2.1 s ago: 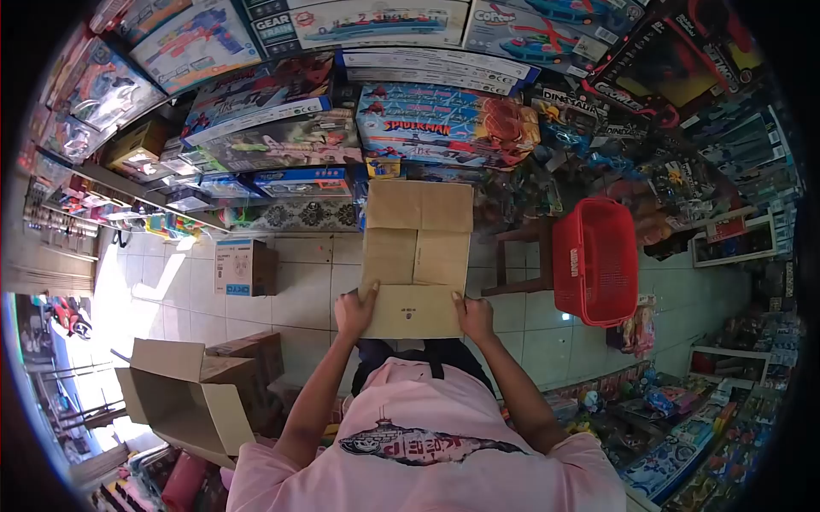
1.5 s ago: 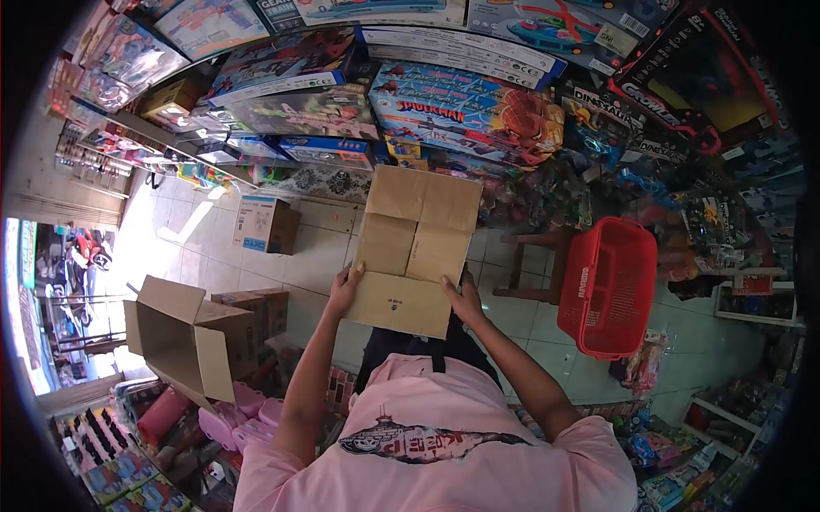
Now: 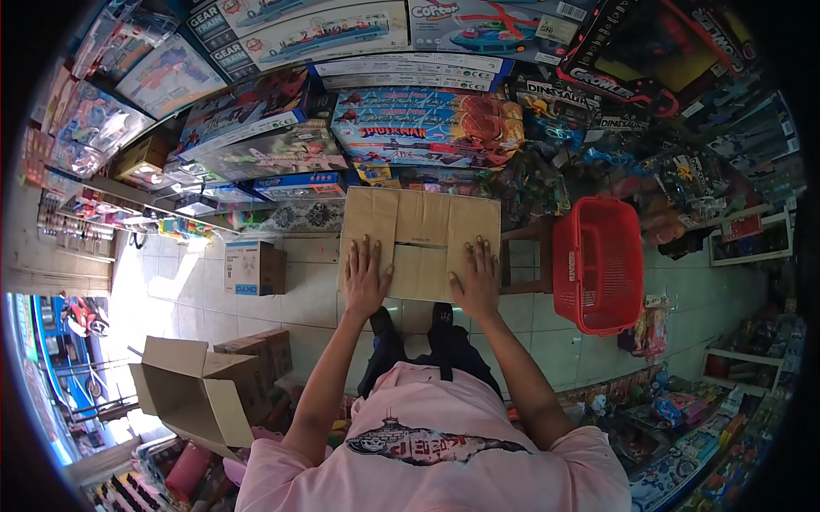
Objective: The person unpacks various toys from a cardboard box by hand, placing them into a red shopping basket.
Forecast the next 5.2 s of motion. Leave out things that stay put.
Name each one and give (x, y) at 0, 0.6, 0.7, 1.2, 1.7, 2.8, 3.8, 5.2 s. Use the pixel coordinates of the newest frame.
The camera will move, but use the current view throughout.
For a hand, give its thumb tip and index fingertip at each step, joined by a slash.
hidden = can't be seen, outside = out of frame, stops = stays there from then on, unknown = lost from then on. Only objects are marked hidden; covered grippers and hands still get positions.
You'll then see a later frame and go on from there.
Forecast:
brown cardboard box of toys: (420, 246) (412, 252) (408, 254) (401, 259) (384, 263) (396, 258) (430, 267) (410, 258)
left hand: (391, 270)/(376, 243) (362, 278)/(362, 253) (356, 275)/(357, 250) (357, 280)/(360, 255) (302, 273)/(305, 255) (338, 297)/(334, 275) (495, 335)/(505, 308) (383, 276)/(384, 257)
right hand: (456, 274)/(472, 245) (444, 274)/(465, 250) (438, 279)/(462, 257) (377, 280)/(376, 263) (328, 281)/(337, 258) (386, 307)/(385, 285) (530, 313)/(545, 299) (445, 291)/(462, 267)

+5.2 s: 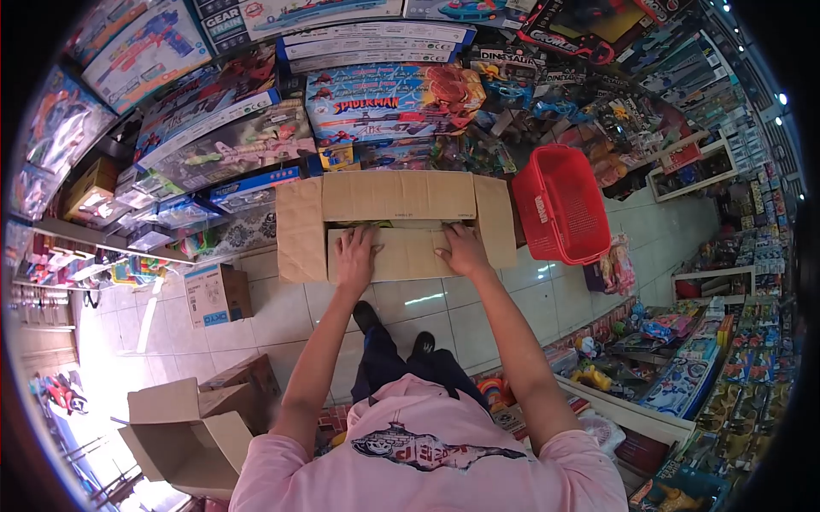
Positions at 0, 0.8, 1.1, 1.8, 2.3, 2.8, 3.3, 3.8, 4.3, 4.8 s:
brown cardboard box of toys: (398, 225) (411, 242) (408, 240) (400, 224) (399, 247) (395, 247) (395, 246) (393, 228) (391, 210) (393, 218)
green yo-yo pack with white sticker: hidden hidden hidden hidden hidden (363, 222) (363, 222) (363, 222) (363, 222) (363, 196)
left hand: (377, 247)/(375, 227) (385, 319)/(387, 316) (384, 328)/(382, 324) (343, 281)/(352, 265) (363, 307)/(352, 294) (334, 238)/(327, 209) (333, 205)/(333, 187) (327, 179)/(330, 175) (344, 180)/(338, 163) (356, 195)/(322, 172)
right hand: (438, 251)/(448, 225) (479, 309)/(480, 305) (470, 321)/(470, 313) (445, 279)/(450, 272) (447, 300)/(446, 287) (451, 227)/(473, 194) (442, 188)/(444, 172) (443, 160)/(446, 157) (427, 155)/(432, 146) (391, 157)/(389, 162)

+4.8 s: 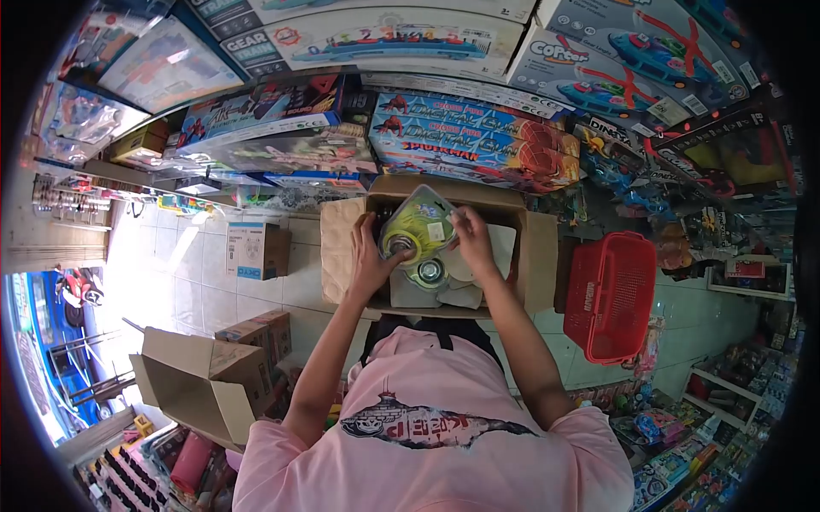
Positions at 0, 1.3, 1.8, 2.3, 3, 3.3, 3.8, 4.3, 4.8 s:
green yo-yo pack with white sticker: (418, 225) (380, 292) (449, 317) (521, 359) (555, 304) (568, 308) (566, 317) (610, 297) (592, 308)
green yo-yo pack: (427, 270) (462, 299) (524, 359) (579, 399) (632, 341) (604, 312) (577, 309) (581, 306) (584, 304)
left hand: (404, 248)/(374, 215) (359, 330)/(355, 307) (413, 340)/(435, 336) (521, 394)/(540, 388) (564, 322)/(574, 320) (576, 315)/(576, 307) (577, 335)/(571, 320) (618, 310)/(609, 298) (598, 324)/(588, 312)
right hand: (453, 215)/(450, 217) (448, 345)/(458, 316) (520, 390)/(525, 370) (570, 425)/(575, 406) (625, 361)/(630, 345) (602, 327)/(605, 311) (579, 326)/(578, 311) (637, 291)/(620, 287) (591, 311)/(610, 296)

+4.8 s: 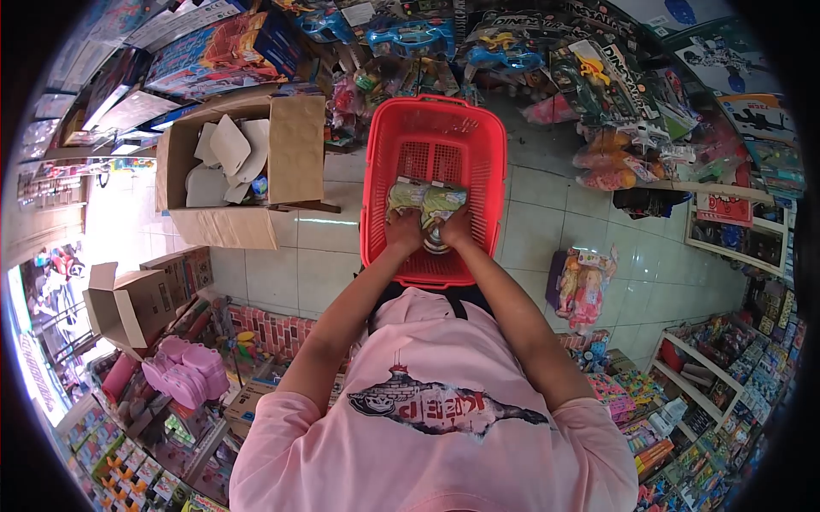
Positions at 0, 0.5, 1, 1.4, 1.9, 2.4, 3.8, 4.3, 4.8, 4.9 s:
blue and orange yo-yo pack with grey back: (229, 145) (229, 145) (229, 145) (229, 145) (229, 145) (229, 145) (229, 145) (230, 143) (214, 140) (204, 145)
left hand: (431, 233)/(417, 217) (409, 233)/(405, 217) (406, 211)/(403, 200) (355, 272)/(347, 268) (332, 317)/(337, 320) (294, 330)/(296, 334) (153, 194)/(151, 189) (207, 162)/(215, 156) (199, 153)/(207, 155) (187, 155)/(197, 156)
right hand: (434, 219)/(470, 201) (432, 243)/(444, 223) (448, 195)/(450, 189) (486, 225)/(493, 229) (440, 264)/(446, 266) (382, 258)/(389, 256) (320, 190)/(336, 187) (219, 195)/(214, 181) (205, 178)/(207, 158) (194, 177)/(194, 159)

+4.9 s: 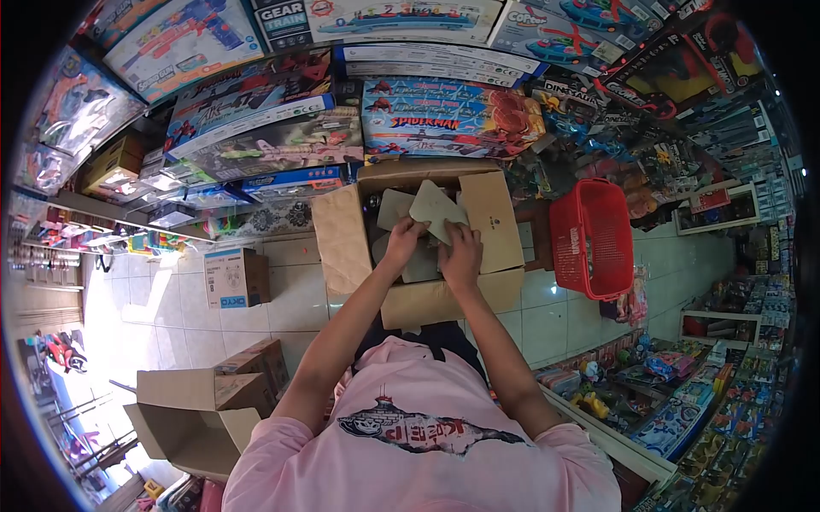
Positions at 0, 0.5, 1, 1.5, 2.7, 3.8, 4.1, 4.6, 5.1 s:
blue and orange yo-yo pack with grey back: (438, 211) (378, 268) (352, 294) (383, 296) (558, 327) (562, 243) (573, 255) (600, 226) (605, 251)
blue and orange yo-yo pack with grey back: hidden (416, 256) (418, 248) (457, 276) (609, 333) (573, 225) (565, 223) stops
left hand: (426, 219)/(427, 223) (363, 262)/(365, 249) (338, 284)/(334, 276) (372, 280)/(369, 271) (570, 326)/(561, 310) (568, 236)/(555, 227) (579, 250)/(563, 244) (611, 228)/(597, 219) (611, 247)/(605, 243)
right hand: (447, 244)/(450, 224) (400, 269)/(394, 273) (406, 262)/(419, 248) (480, 272)/(475, 266) (607, 355)/(608, 340) (580, 226)/(578, 226) (570, 227)/(571, 224) (613, 238)/(605, 241) (617, 233)/(614, 228)

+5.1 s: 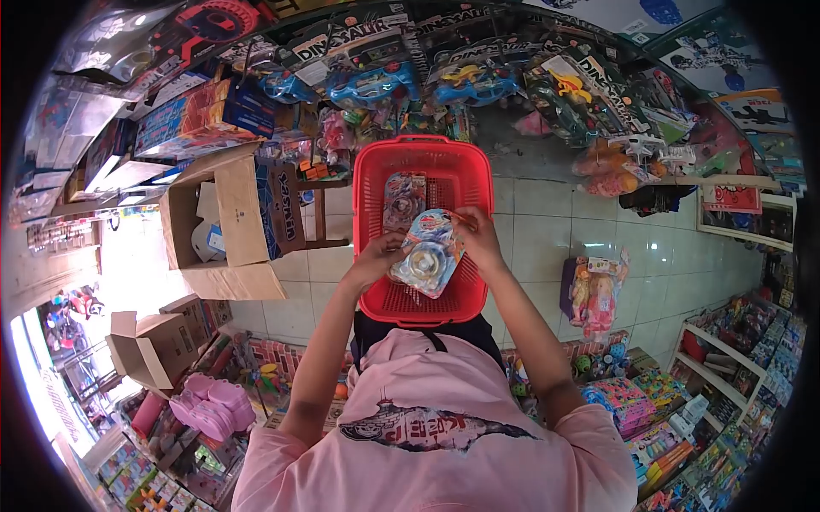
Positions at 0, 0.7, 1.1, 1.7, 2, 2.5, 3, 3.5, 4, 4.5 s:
brown cardboard box of toys: (231, 221) (231, 221) (231, 221) (231, 221) (231, 221) (231, 221) (231, 221) (231, 221) (224, 227) (205, 224)
blue and orange yo-yo pack with grey back: (428, 252) (440, 205) stops
left hand: (412, 251)/(414, 242) (425, 216)/(425, 200) (422, 230)/(427, 209) (339, 293)/(338, 297) (333, 344)/(338, 346) (304, 360)/(309, 360) (305, 380)/(309, 379) (235, 327)/(238, 326) (212, 250)/(213, 236) (236, 259)/(240, 233)
right hand: (445, 227)/(447, 218) (441, 219)/(445, 194) (443, 222)/(447, 203) (485, 262)/(489, 261) (469, 312)/(472, 313) (385, 302)/(390, 301) (370, 325)/(376, 326) (326, 266)/(330, 269) (244, 235)/(244, 221) (242, 253)/(248, 231)

